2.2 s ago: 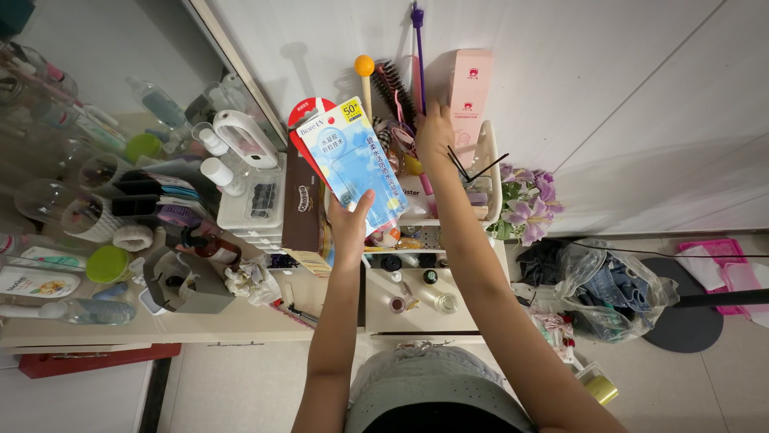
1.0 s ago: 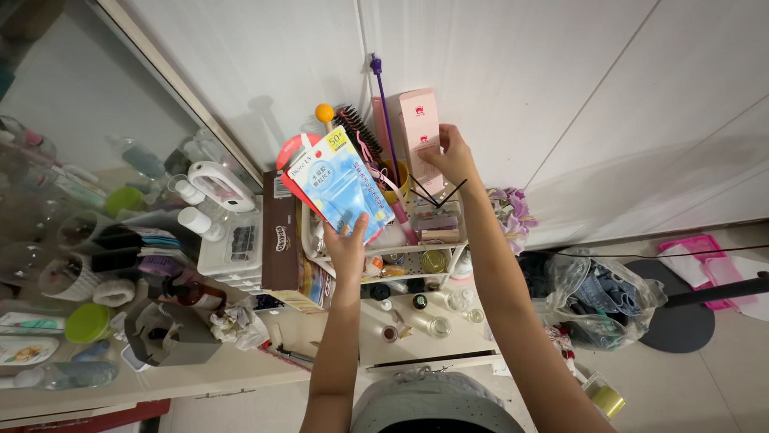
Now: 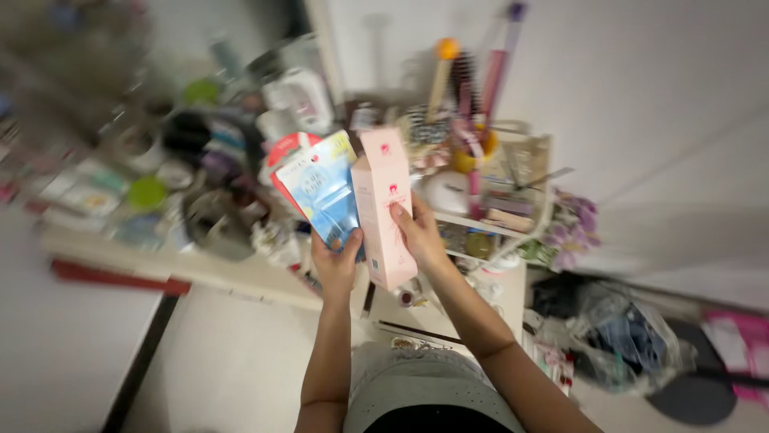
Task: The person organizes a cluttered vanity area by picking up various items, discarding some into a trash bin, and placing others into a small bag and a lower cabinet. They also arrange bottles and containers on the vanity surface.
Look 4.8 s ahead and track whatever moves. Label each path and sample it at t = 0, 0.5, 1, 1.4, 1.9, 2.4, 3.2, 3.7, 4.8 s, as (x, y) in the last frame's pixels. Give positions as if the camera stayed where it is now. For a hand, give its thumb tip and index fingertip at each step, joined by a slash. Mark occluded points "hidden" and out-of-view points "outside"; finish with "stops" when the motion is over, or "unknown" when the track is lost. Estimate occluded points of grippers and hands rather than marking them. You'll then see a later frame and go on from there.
blue and red product packages: (320, 186) (187, 291) (167, 303) (163, 305) (173, 304) (202, 290) (257, 295) (221, 336) outside
tall pink box: (387, 207) (243, 288) (203, 303) (199, 305) (208, 306) (232, 289) (277, 286) (238, 320) outside
crumpled white tissue: (276, 244) (276, 244) (276, 244) (275, 237) (272, 232) (261, 215) (278, 231) (237, 283) outside
left hand: (356, 231)/(333, 212) (261, 319)/(207, 307) (215, 317)/(193, 307) (213, 316)/(194, 310) (219, 318)/(201, 311) (241, 301)/(223, 298) (284, 289)/(271, 294) (247, 323)/(236, 327) outside
right hand: (396, 207)/(391, 192) (243, 291)/(242, 265) (264, 271)/(267, 262) (278, 262)/(271, 230) (288, 244)/(283, 238) (283, 221)/(279, 215) (299, 243)/(295, 233) (264, 285)/(256, 279) outside

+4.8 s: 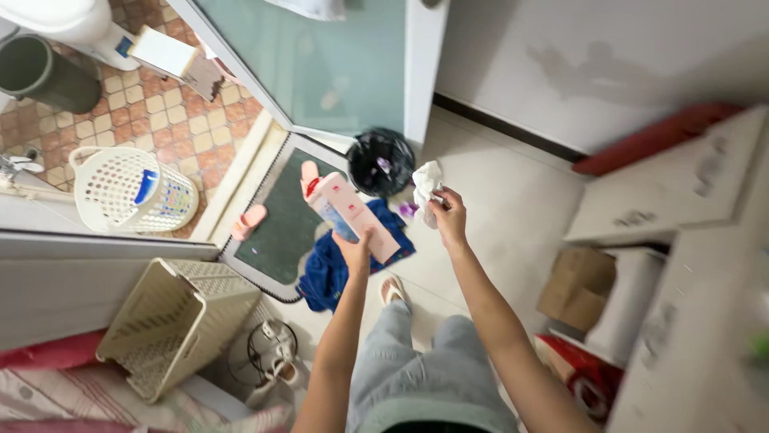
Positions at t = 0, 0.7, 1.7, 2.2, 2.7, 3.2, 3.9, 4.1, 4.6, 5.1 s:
blue and red product packages: (333, 215) (360, 155) (379, 165) stops
tall pink box: (358, 216) (379, 162) (387, 171) stops
crumpled white tissue: (427, 185) (390, 179) hidden hidden hidden hidden hidden hidden hidden hidden
large purple flower: (407, 210) (407, 210) (418, 214) (378, 192) (368, 179) hidden hidden hidden hidden hidden
small purple flower: hidden hidden (429, 180) (386, 167) (381, 183) hidden hidden hidden hidden hidden
left hand: (369, 227)/(341, 222) (380, 177)/(354, 169) (417, 217)/(416, 211) (379, 197)/(378, 196) (374, 190)/(370, 182) (408, 191)/(401, 176) (544, 336)/(578, 309) (580, 407)/(623, 382) outside/(697, 432) outside/(727, 324)
right hand: (430, 201)/(434, 192) (402, 172)/(398, 165) (433, 183)/(432, 182) (405, 171)/(403, 166) (390, 217)/(396, 218) (436, 177)/(446, 168) (582, 376)/(610, 390) outside outside outside

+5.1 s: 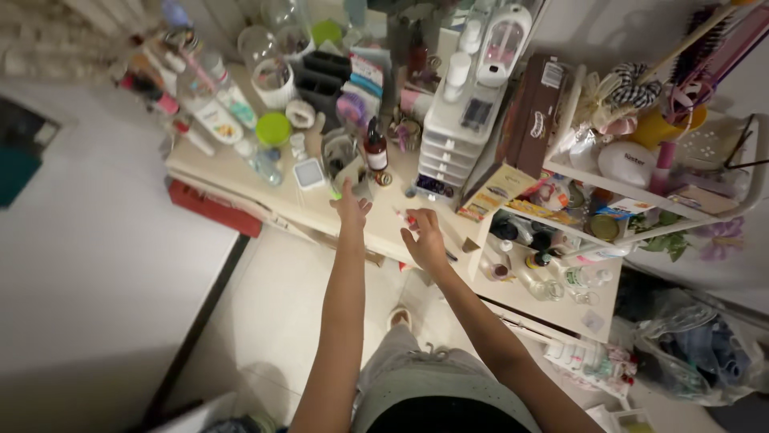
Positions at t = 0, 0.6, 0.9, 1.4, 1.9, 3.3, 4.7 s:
small gray gift bag: (345, 162) (359, 209) (384, 255) (403, 316) (414, 336) (418, 316) (381, 210)
long black hair clip: (439, 242) (439, 242) (439, 242) (439, 242) (439, 242) (439, 242) (457, 173)
left hand: (348, 179)/(335, 197) (376, 251)/(358, 230) (400, 301)/(369, 278) (409, 355)/(382, 325) (407, 375)/(388, 347) (398, 355)/(387, 325) (382, 252)/(380, 231)
right hand: (403, 231)/(407, 213) (410, 232)/(408, 217) (412, 263)/(412, 242) (418, 297)/(422, 291) (428, 322)/(429, 320) (475, 304)/(472, 303) (465, 201)/(469, 197)

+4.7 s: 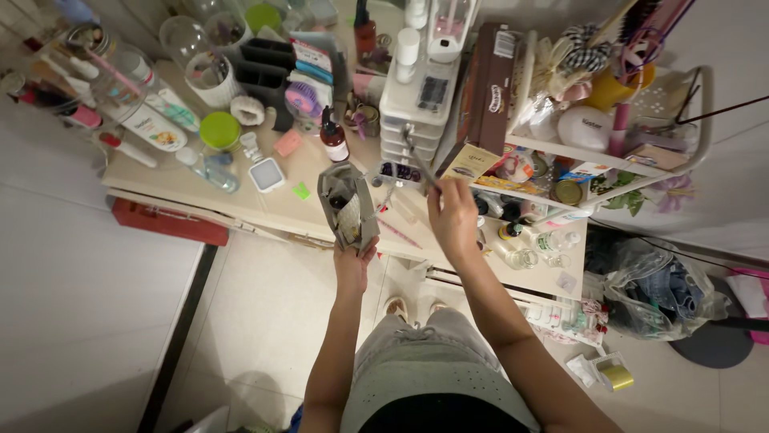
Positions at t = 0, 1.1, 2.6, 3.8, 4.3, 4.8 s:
small gray gift bag: (348, 207) (348, 217) (362, 229) (333, 259) (337, 251) (320, 254)
long black hair clip: (422, 162) (406, 96) stops
thin pink pencil: (398, 232) (398, 232) (485, 196) (391, 209) stops
left hand: (356, 250)/(351, 228) (363, 254)/(350, 234) (381, 263)/(365, 251) (358, 292)/(342, 278) (357, 286)/(343, 270) (341, 286)/(330, 271)
right hand: (434, 189)/(437, 185) (409, 125)/(410, 114) (480, 226)/(482, 222) (404, 227)/(397, 219) (414, 220)/(412, 212) (402, 206)/(399, 200)

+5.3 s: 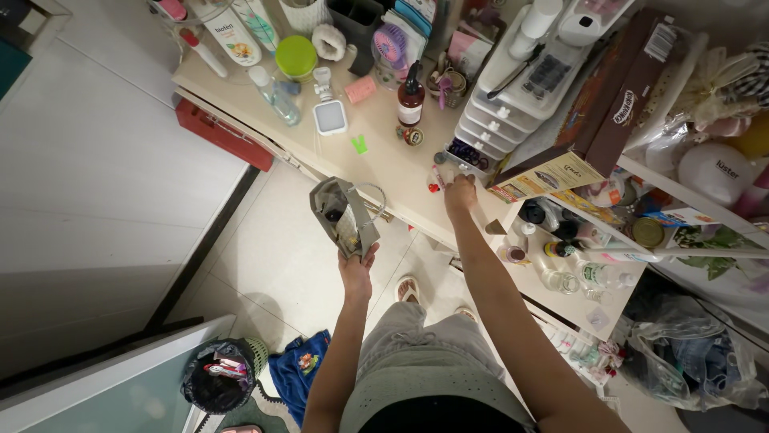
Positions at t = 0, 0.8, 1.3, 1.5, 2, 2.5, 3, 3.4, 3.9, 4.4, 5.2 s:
small gray gift bag: (344, 218) (369, 190) (342, 195) (329, 201) (327, 221) (337, 205) (374, 185) (407, 170) (431, 176) (387, 203) (363, 207)
beige hair clip: (453, 176) (548, 64) stops
small orange and green hair ornament: hidden hidden hidden hidden (392, 145) (401, 175) (461, 159) (541, 165) (592, 206) (472, 212) hidden
left hand: (358, 256)/(350, 237) (383, 232)/(375, 212) (364, 229)/(354, 214) (353, 235)/(342, 219) (349, 253)/(339, 238) (359, 247)/(349, 226) (389, 228)/(381, 207) (419, 215)/(411, 191) (441, 220)/(429, 198) (392, 249)/(384, 225) (376, 246)/(367, 229)
right hand: (448, 181)/(455, 178) (539, 75)/(542, 69) (404, 154)/(399, 139) (390, 159)/(381, 138) (389, 156)/(387, 150) (399, 191)/(414, 171) (454, 178)/(461, 165) (528, 179)/(545, 173) (579, 216)/(599, 212) (466, 221)/(476, 215) (437, 214)/(439, 208)

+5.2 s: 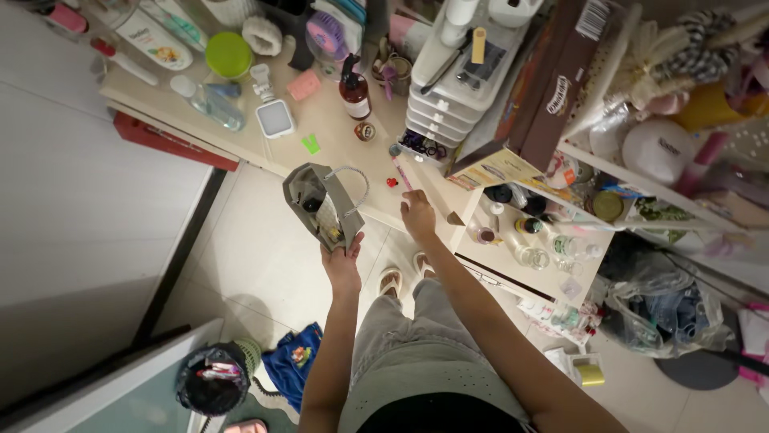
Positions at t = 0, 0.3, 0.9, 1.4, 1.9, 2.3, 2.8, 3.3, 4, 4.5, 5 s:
small gray gift bag: (323, 206) (316, 216) (323, 215) (345, 198) (330, 210) (294, 234) (264, 314) outside (211, 400) (189, 268) (219, 219)
small red hair ornament: (392, 182) (397, 180) (407, 178) (406, 186) (416, 197) (412, 195) (412, 195) (412, 195) (412, 195) (412, 195) hidden
small white stick: hidden hidden hidden hidden hidden (391, 200) (305, 255) (250, 367) hidden hidden hidden
left hand: (341, 245)/(331, 227) (340, 252)/(328, 234) (347, 250)/(336, 232) (358, 239)/(350, 220) (346, 248)/(337, 232) (322, 265)/(311, 250) (307, 329)/(290, 321) outside (245, 398)/(232, 398) (216, 282)/(208, 277) (239, 235)/(229, 229)
right hand: (403, 203)/(404, 196) (393, 196)/(389, 182) (402, 181)/(403, 172) (403, 192)/(403, 184) (414, 196)/(419, 195) (380, 203)/(380, 192) (305, 261)/(297, 252) (236, 376)/(238, 369) (222, 325)/(210, 311) (250, 206)/(243, 183) (262, 168)/(258, 153)

